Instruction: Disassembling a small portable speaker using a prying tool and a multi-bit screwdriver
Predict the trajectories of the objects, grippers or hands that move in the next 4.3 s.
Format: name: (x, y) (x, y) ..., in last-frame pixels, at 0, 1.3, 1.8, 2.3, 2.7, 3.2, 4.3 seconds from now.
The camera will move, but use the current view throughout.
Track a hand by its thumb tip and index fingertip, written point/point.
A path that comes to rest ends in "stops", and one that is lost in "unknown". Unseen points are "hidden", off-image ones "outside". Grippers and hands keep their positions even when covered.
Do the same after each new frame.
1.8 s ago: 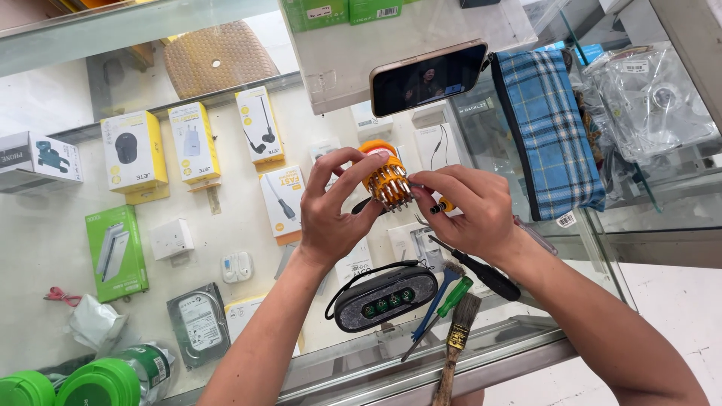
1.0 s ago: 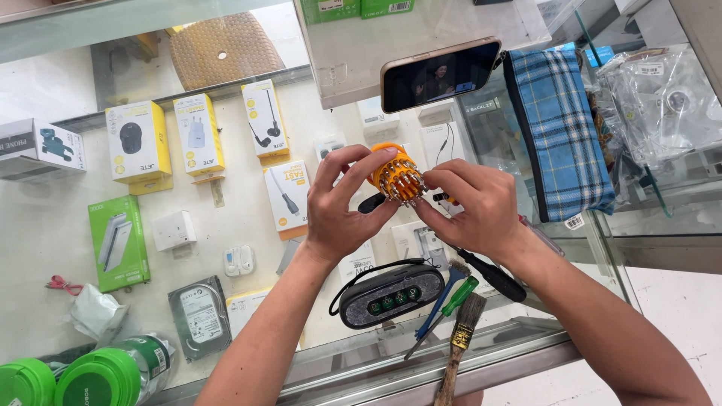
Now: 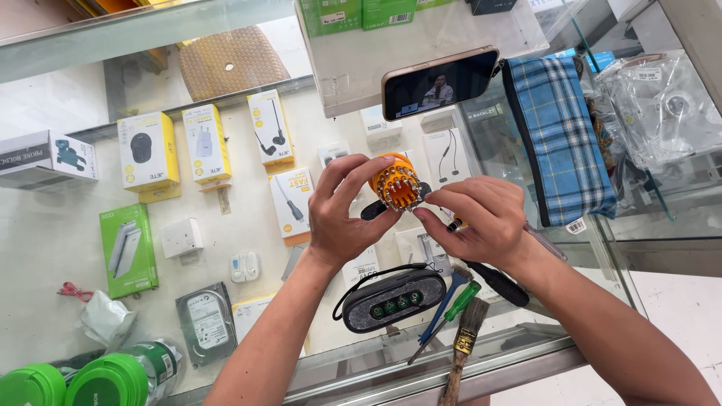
left hand: (396, 191)/(388, 160) (407, 201)/(387, 162) (409, 204)/(393, 165) (410, 203)/(394, 165) (412, 204)/(394, 165) (415, 203)/(392, 164) (408, 201)/(388, 178)
right hand: (423, 201)/(425, 201) (423, 205)/(421, 201) (432, 193)/(424, 184) (429, 206)/(426, 198) (429, 205)/(423, 205) (428, 200)/(421, 196) (436, 205)/(431, 206)

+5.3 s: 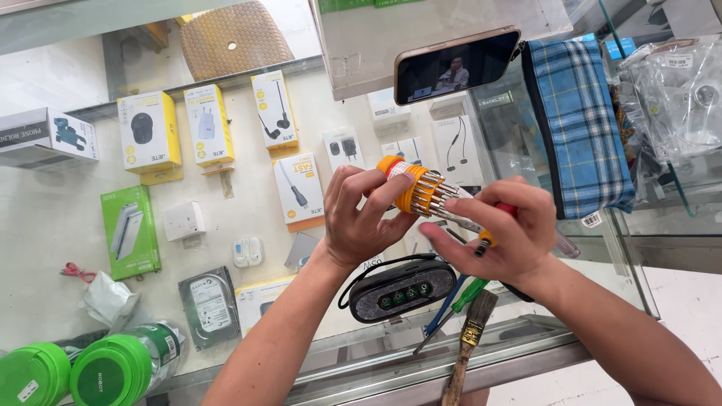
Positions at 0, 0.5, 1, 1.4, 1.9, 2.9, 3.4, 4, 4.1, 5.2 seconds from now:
orange screwdriver bit holder: (414, 187) (410, 190) (407, 184) (409, 187) (413, 201) (430, 245) (426, 249) (426, 249) (426, 249) (420, 247)
red and yellow screwdriver handle: (492, 231) (482, 237) (479, 231) (477, 232) (478, 235) (483, 260) (484, 266) (483, 266) (483, 267) (509, 294)
left hand: (425, 199)/(410, 175) (419, 193)/(407, 184) (410, 184)/(407, 179) (416, 185)/(407, 175) (429, 238)/(400, 187) (436, 289)/(406, 241) (422, 251)/(399, 232) stops
right hand: (436, 220)/(453, 202) (430, 229)/(438, 209) (439, 202)/(434, 201) (428, 206)/(435, 193) (415, 241)/(454, 184) (430, 279)/(443, 224) (415, 299)/(444, 219) (415, 301)/(445, 222) (416, 302)/(444, 221) (460, 274)/(460, 261)

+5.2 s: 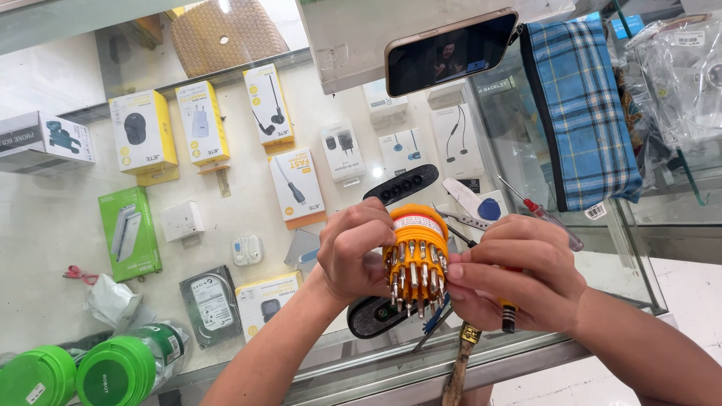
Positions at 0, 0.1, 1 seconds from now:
orange screwdriver bit holder: (415, 251) (413, 248) (416, 212)
red and yellow screwdriver handle: (509, 301) (509, 299) (485, 250)
left hand: (413, 257)/(387, 236) (409, 253)/(384, 232) (436, 218)/(405, 189)
right hand: (457, 279)/(457, 266) (452, 275)/(453, 263) (466, 224)/(464, 220)

